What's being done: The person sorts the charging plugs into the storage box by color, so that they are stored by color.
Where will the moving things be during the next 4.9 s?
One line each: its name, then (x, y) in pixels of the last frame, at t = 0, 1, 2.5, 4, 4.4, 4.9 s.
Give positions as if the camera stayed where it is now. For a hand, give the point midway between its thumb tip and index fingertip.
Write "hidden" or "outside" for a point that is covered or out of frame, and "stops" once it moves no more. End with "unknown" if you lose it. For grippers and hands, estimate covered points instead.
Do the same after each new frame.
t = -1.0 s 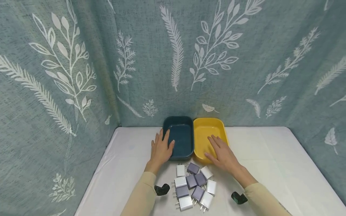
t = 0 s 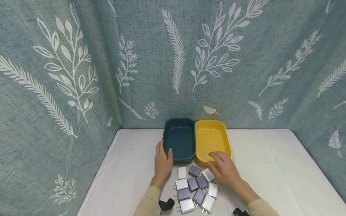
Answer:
right hand: (201, 157) (201, 171) (201, 172) (204, 173) (204, 172) (204, 169)

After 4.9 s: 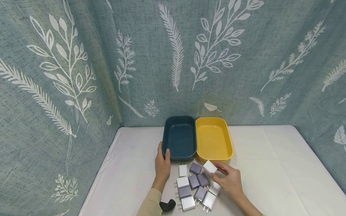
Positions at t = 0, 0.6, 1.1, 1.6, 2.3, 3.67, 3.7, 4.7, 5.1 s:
white charging plug: (210, 167) (213, 158) (214, 151) (214, 147) (214, 146) (213, 150) stops
right hand: (205, 167) (208, 157) (209, 151) (208, 147) (207, 140) (206, 146) (206, 147) (206, 162) (205, 167)

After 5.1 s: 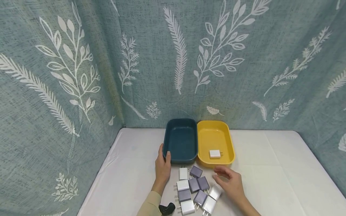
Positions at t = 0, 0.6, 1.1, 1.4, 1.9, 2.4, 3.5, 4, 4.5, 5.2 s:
white charging plug: (216, 193) (216, 193) (216, 193) (216, 193) (216, 193) (216, 193) (217, 183) (217, 179) (217, 172) (217, 164)
right hand: (206, 170) (205, 176) (205, 182) (207, 184) (208, 188) (208, 187) (212, 177) (212, 174) (213, 168) (213, 161)

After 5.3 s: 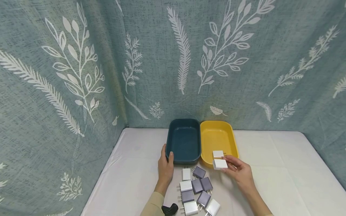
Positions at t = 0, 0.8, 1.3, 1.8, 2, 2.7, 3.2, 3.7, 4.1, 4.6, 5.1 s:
white charging plug: (220, 164) (218, 157) (215, 154) (214, 150) (213, 148) (211, 144) (212, 140) (207, 146) stops
right hand: (216, 162) (213, 154) (210, 151) (209, 147) (208, 146) (206, 141) (208, 137) (209, 138) (209, 138) (208, 140) (210, 144)

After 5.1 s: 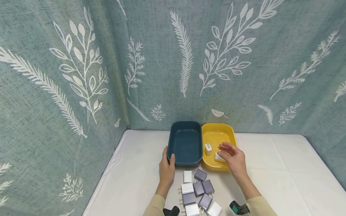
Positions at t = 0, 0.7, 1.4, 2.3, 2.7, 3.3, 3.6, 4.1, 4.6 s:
right hand: (211, 147) (210, 155) (207, 167) (207, 184) (208, 191) (208, 198) (208, 201) stops

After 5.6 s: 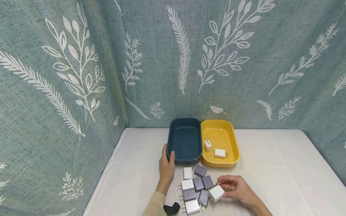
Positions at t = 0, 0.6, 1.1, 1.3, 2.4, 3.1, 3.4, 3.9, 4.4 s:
white charging plug: (216, 193) (216, 180) (215, 170) (216, 167) (222, 144) (223, 141) stops
right hand: (212, 185) (213, 173) (212, 165) (212, 162) (219, 140) (219, 137) (219, 135) stops

